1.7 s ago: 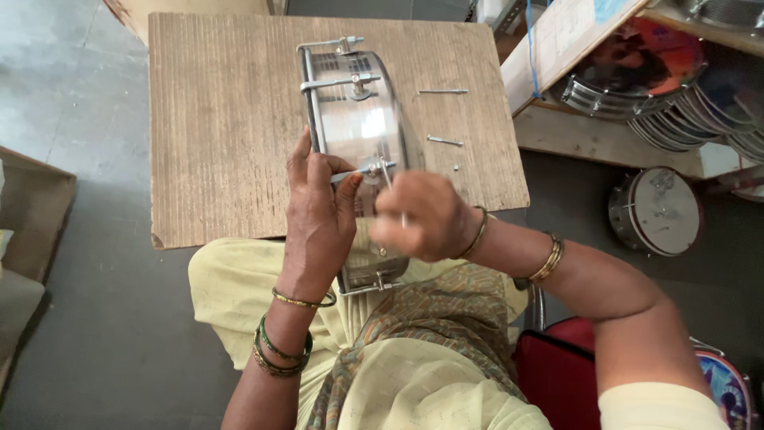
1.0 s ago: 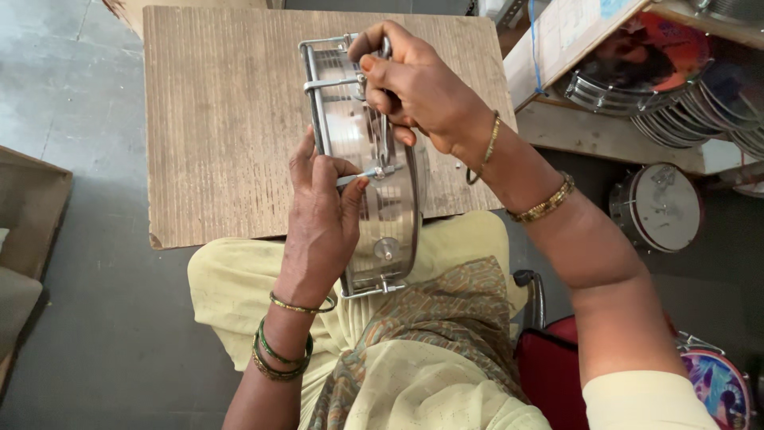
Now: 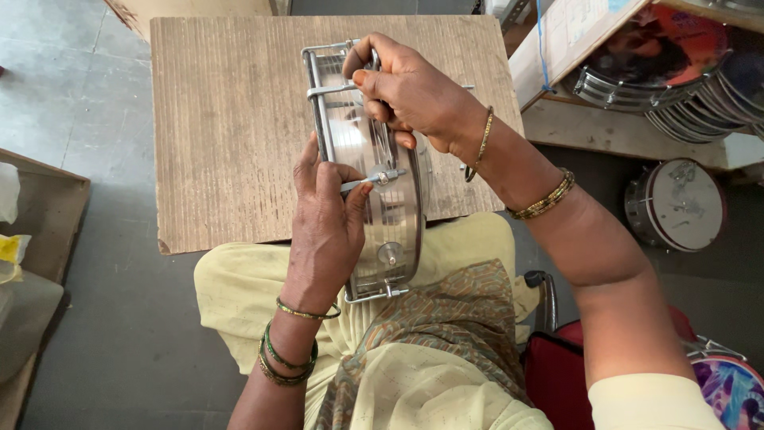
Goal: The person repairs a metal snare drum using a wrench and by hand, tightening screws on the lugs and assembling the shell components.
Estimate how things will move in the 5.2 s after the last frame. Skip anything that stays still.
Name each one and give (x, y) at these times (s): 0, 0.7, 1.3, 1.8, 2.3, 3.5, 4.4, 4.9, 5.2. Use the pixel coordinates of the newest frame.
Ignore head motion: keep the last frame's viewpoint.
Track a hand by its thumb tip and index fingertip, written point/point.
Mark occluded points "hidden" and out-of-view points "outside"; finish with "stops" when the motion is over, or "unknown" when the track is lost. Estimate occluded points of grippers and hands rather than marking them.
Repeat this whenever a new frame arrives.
steel open-end wrench: (382, 110) (398, 225) (394, 113) (398, 120) (442, 139) (399, 111) (416, 109) (419, 176) (494, 191)
right hand: (356, 73)/(350, 77) (388, 262)/(393, 267) (379, 67)/(368, 70) (383, 81)/(377, 80) (451, 129)/(445, 114) (388, 62)/(377, 55) (417, 58)/(405, 47) (403, 163)/(393, 169) (482, 247)/(499, 254)

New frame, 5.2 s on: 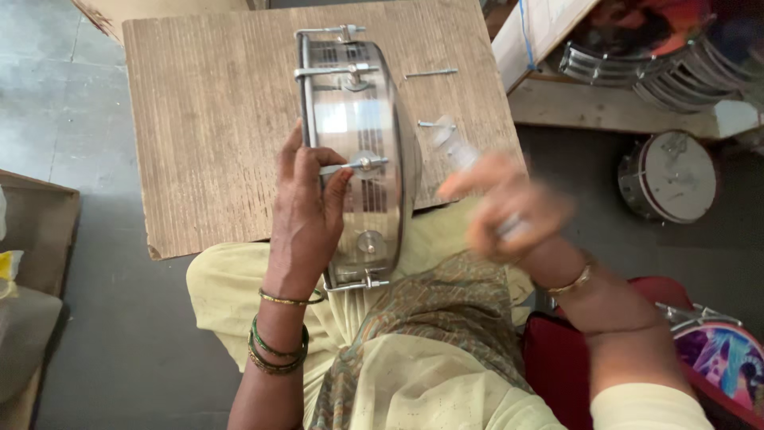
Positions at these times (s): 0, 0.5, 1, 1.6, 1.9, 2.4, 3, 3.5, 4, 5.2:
metal snare drum: (356, 161) (364, 158) (359, 172) (351, 186) (350, 189) (350, 188) (348, 188) (356, 190) (352, 190) (350, 195)
steel open-end wrench: (475, 171) (440, 175) (428, 176) stops
metal hooked tension rod: (347, 166) (350, 166) (338, 176) (332, 176) (334, 178) (333, 178) (329, 180) (339, 182) (337, 182) (331, 185)
left hand: (347, 168)/(335, 158) (347, 168)/(337, 158) (343, 180)/(303, 144) (328, 189)/(295, 167) (328, 190)/(299, 169) (327, 190)/(299, 170) (324, 190)/(296, 171) (334, 193)/(305, 171) (331, 193)/(305, 173) (306, 191)/(291, 185)
right hand: (465, 229)/(482, 235) (430, 146)/(439, 152) (432, 125)/(423, 114) (376, 178)/(369, 150) (374, 189)/(369, 164) (373, 184)/(362, 159) (366, 237)/(367, 179) (371, 237)/(379, 172) (377, 235)/(385, 174) (375, 188)/(371, 167)

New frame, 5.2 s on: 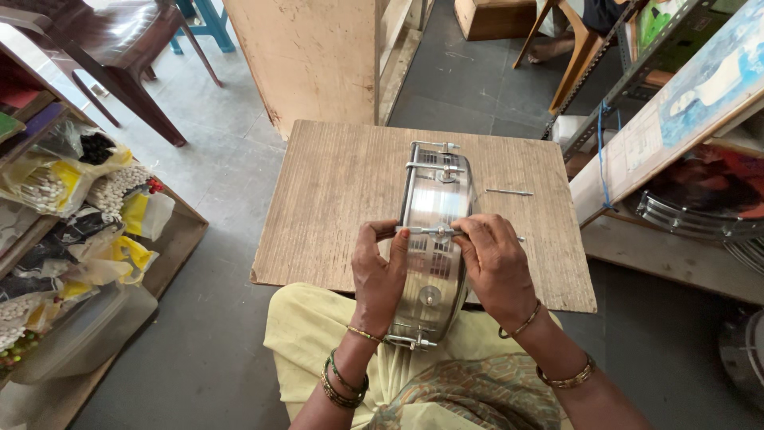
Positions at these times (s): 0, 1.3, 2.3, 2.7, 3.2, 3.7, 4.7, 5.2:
metal snare drum: (434, 244) (434, 244) (438, 239) (432, 240) (434, 243) (427, 232) (453, 211) (454, 224)
metal hooked tension rod: (424, 231) (421, 229) (424, 229) (465, 225) (451, 208) (470, 175) (510, 246) (510, 253)
left hand: (405, 230)/(394, 225) (404, 231)/(390, 224) (406, 232)/(394, 222) (415, 234)/(404, 211) (426, 242)/(431, 222) (422, 238)/(421, 215) (435, 196)/(440, 173) (434, 198)/(442, 176)
right hand: (456, 240)/(457, 222) (454, 241)/(451, 221) (455, 237)/(453, 221) (487, 230)/(489, 220) (457, 209)/(451, 191) (471, 181)/(471, 164) (522, 256)/(524, 252) (490, 283)/(496, 281)

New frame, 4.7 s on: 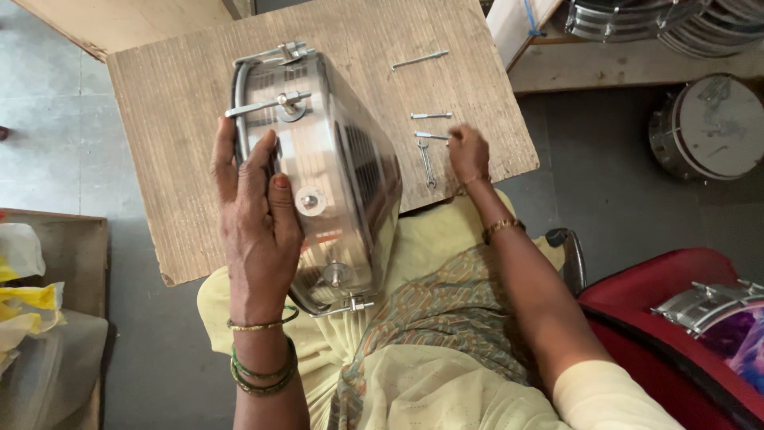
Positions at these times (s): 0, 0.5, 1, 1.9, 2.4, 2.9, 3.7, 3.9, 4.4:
metal snare drum: (313, 179) (321, 196) (324, 193) (336, 212) (328, 257) (290, 229) (314, 181) (325, 176) (328, 171)
steel open-end wrench: (427, 165) (425, 160) (426, 165) (429, 183) hidden hidden (426, 134) (448, 122) (428, 127)
left hand: (278, 171)/(271, 132) (277, 176)/(276, 137) (280, 173)/(280, 137) (291, 131)/(277, 119) (286, 205)/(272, 201) (279, 242)/(263, 236) (267, 163)/(227, 100) (275, 118)/(248, 78) (279, 116)/(251, 77)
right hand: (448, 143)/(449, 137) (424, 185)/(430, 179) (422, 184)/(441, 183) (437, 190)/(431, 202) (397, 211)/(385, 217) (346, 161)/(328, 158) (433, 135)/(437, 140) (455, 116)/(458, 123) (446, 94)/(433, 78)

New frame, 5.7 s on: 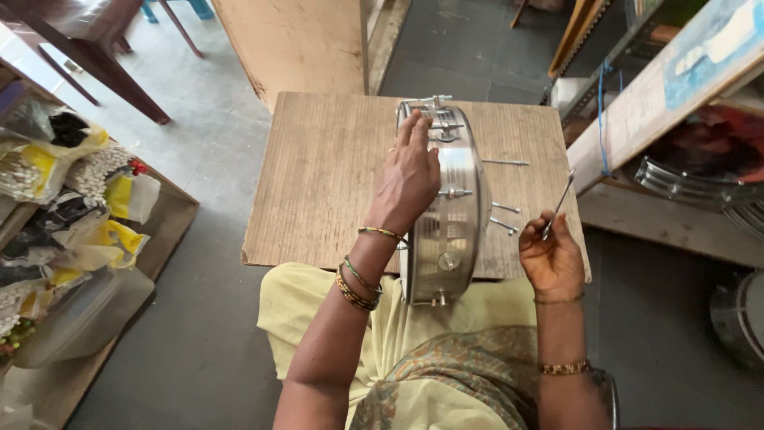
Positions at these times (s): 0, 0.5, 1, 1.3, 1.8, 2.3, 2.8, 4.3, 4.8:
steel open-end wrench: (557, 205) (553, 221) (545, 205) (522, 182) (510, 173) (491, 170) (486, 174) (492, 167) (527, 235)
left hand: (432, 151)/(427, 117) (442, 150)/(425, 125) (446, 155)/(439, 126) (452, 156)/(446, 124) (456, 156)/(451, 124) (459, 162)/(453, 125) (461, 161)/(459, 125) (444, 160)/(456, 125) (438, 155)/(451, 125)
right hand: (563, 216)/(555, 215) (545, 219)/(538, 213) (572, 181)/(569, 171) (543, 151)/(538, 141) (519, 139)/(515, 135) (495, 129)/(489, 128) (482, 135)/(479, 135) (492, 132)/(490, 131) (514, 221)/(522, 200)

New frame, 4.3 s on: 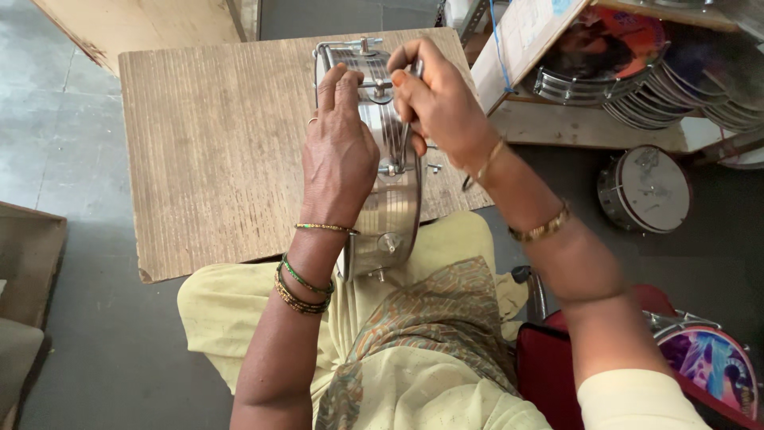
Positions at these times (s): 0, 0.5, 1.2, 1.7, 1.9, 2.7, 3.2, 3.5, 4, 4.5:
steel open-end wrench: (407, 117) (463, 194) (441, 147) (427, 118) (400, 127) (425, 120) (439, 179) (448, 220) (400, 139) (452, 168)
left hand: (351, 119)/(355, 74) (343, 115)/(349, 75) (343, 117)/(348, 74) (347, 125)/(353, 80) (352, 126)/(356, 81) (351, 130)/(354, 84) (347, 125)/(355, 81) (347, 120)/(353, 76) (356, 136)/(358, 88) (331, 123)/(338, 81)
right hand: (398, 75)/(395, 74) (446, 181)/(450, 157) (393, 188)/(387, 185) (429, 70)/(421, 56) (386, 81)/(377, 76) (429, 74)/(420, 52) (401, 168)/(396, 162) (426, 208)/(432, 214) (387, 101)/(378, 87) (450, 156)/(448, 134)

